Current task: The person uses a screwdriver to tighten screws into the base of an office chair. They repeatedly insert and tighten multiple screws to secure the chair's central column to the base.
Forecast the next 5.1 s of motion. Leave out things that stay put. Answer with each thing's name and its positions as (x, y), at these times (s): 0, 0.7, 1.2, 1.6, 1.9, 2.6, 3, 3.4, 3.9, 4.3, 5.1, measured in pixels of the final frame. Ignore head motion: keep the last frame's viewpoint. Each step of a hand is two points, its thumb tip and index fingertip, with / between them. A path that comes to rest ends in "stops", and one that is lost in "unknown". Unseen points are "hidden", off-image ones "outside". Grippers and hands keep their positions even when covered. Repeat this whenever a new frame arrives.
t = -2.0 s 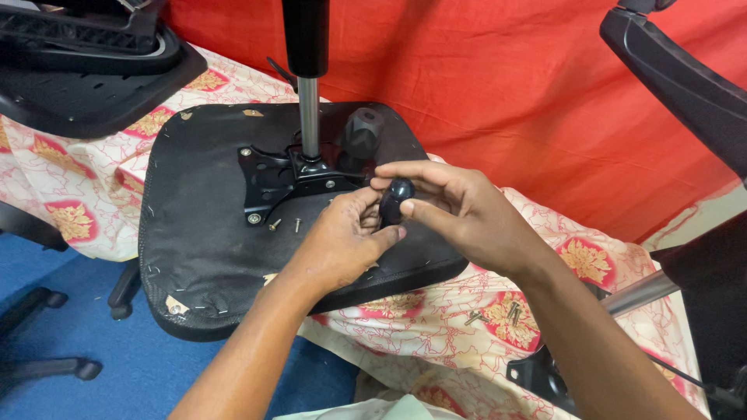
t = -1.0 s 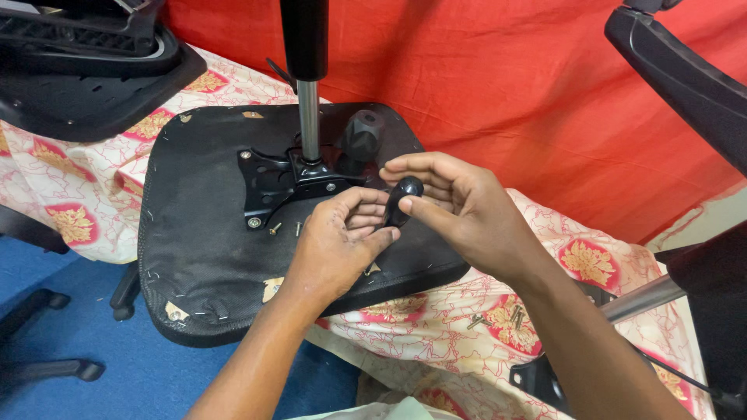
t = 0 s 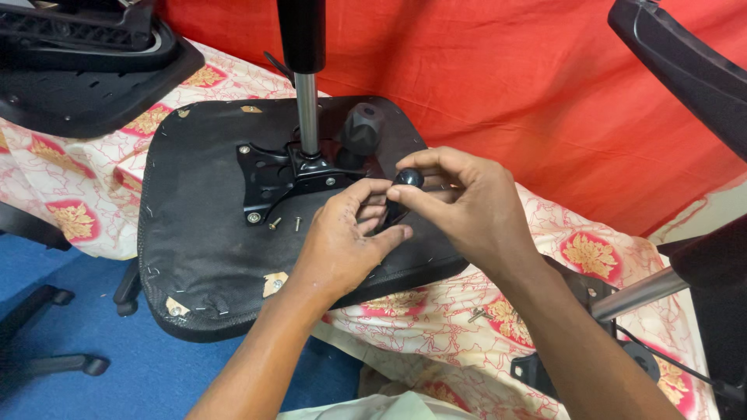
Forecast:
black-handled screwdriver: (402, 192) (405, 200) (407, 199) (407, 208) (410, 219) (425, 239) (428, 257) (429, 240) (420, 225) (421, 228) (420, 220)
left hand: (406, 231)/(399, 196) (402, 237)/(395, 205) (389, 233)/(397, 206) (394, 254)/(388, 220) (397, 259)/(389, 230) (407, 262)/(406, 233) (414, 275)/(415, 245) (417, 259)/(417, 225) (420, 254)/(413, 215) (417, 251)/(416, 214) (413, 250)/(409, 213)
right hand: (400, 190)/(400, 167) (410, 211)/(396, 179) (416, 206)/(400, 179) (411, 214)/(408, 184) (418, 234)/(411, 196) (411, 263)/(419, 213) (415, 273)/(435, 243) (407, 259)/(433, 217) (411, 234)/(423, 199) (402, 244)/(421, 199) (407, 232)/(430, 198)

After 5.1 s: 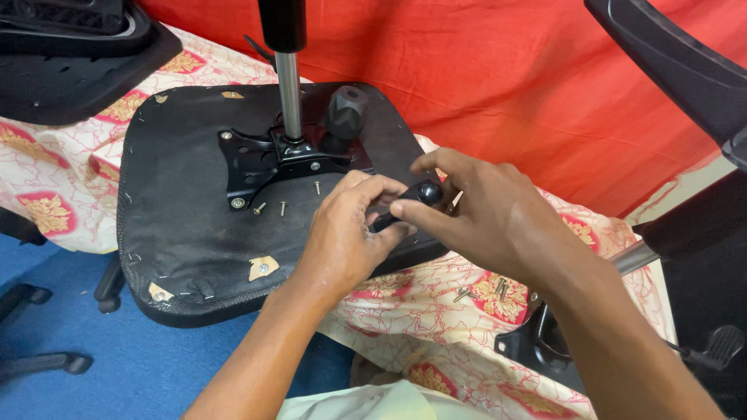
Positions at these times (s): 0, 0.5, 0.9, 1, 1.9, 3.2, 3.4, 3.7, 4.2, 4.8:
black-handled screwdriver: (411, 201) (401, 202) (403, 193) (401, 191) (403, 205) (411, 223) (416, 222) (419, 226) (426, 235) (433, 209)
left hand: (404, 231)/(399, 195) (405, 227)/(383, 200) (399, 220)/(387, 195) (398, 217)/(388, 191) (405, 230)/(391, 198) (411, 244)/(404, 217) (408, 246)/(402, 212) (405, 248)/(398, 226) (417, 256)/(412, 225) (421, 233)/(415, 206)
right hand: (398, 210)/(420, 178) (396, 211)/(395, 168) (392, 209)/(403, 170) (396, 212)/(390, 166) (408, 223)/(398, 191) (408, 238)/(440, 224) (404, 243)/(410, 202) (406, 243)/(439, 233) (409, 263)/(421, 206) (434, 221)/(432, 188)

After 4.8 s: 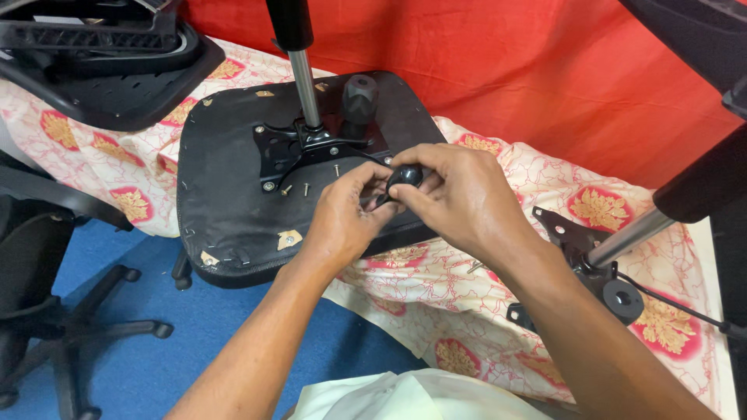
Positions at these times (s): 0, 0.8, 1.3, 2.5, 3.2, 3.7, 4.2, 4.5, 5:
black-handled screwdriver: (403, 181) (405, 200) (395, 192) (387, 204) (389, 190) (396, 193) (394, 187) (381, 181) (372, 176)
left hand: (399, 206)/(392, 180) (402, 220)/(395, 192) (389, 221)/(378, 199) (381, 225)/(368, 202) (382, 222)/(379, 195) (388, 221)/(387, 197) (384, 212)/(384, 192) (381, 207)/(379, 193) (378, 204)/(378, 184)
right hand: (394, 190)/(395, 161) (399, 217)/(399, 171) (376, 198)/(402, 185) (360, 199)/(401, 210) (361, 183)/(424, 210) (370, 192)/(424, 211) (375, 193)/(423, 204) (365, 194)/(386, 181) (360, 191)/(366, 176)

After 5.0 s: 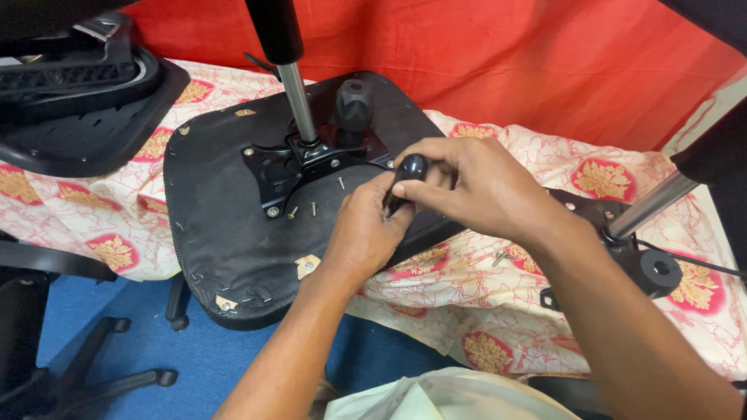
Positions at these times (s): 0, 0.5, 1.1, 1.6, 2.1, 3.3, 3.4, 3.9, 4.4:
black-handled screwdriver: (407, 176) (410, 171) (400, 163) (408, 164) (414, 174) (428, 165) (429, 165) (437, 158) (451, 172)
left hand: (415, 204)/(410, 184) (421, 203)/(412, 180) (412, 194)/(408, 174) (413, 197)/(412, 177) (421, 203)/(416, 185) (421, 205)/(420, 183) (422, 201)/(422, 179) (425, 201)/(420, 179) (441, 202)/(441, 185)
right hand: (404, 193)/(403, 177) (411, 190)/(404, 164) (397, 173)/(411, 147) (414, 179)/(399, 143) (416, 191)/(394, 159) (420, 178)/(418, 140) (423, 183)/(424, 150) (425, 166)/(438, 145) (443, 191)/(459, 176)

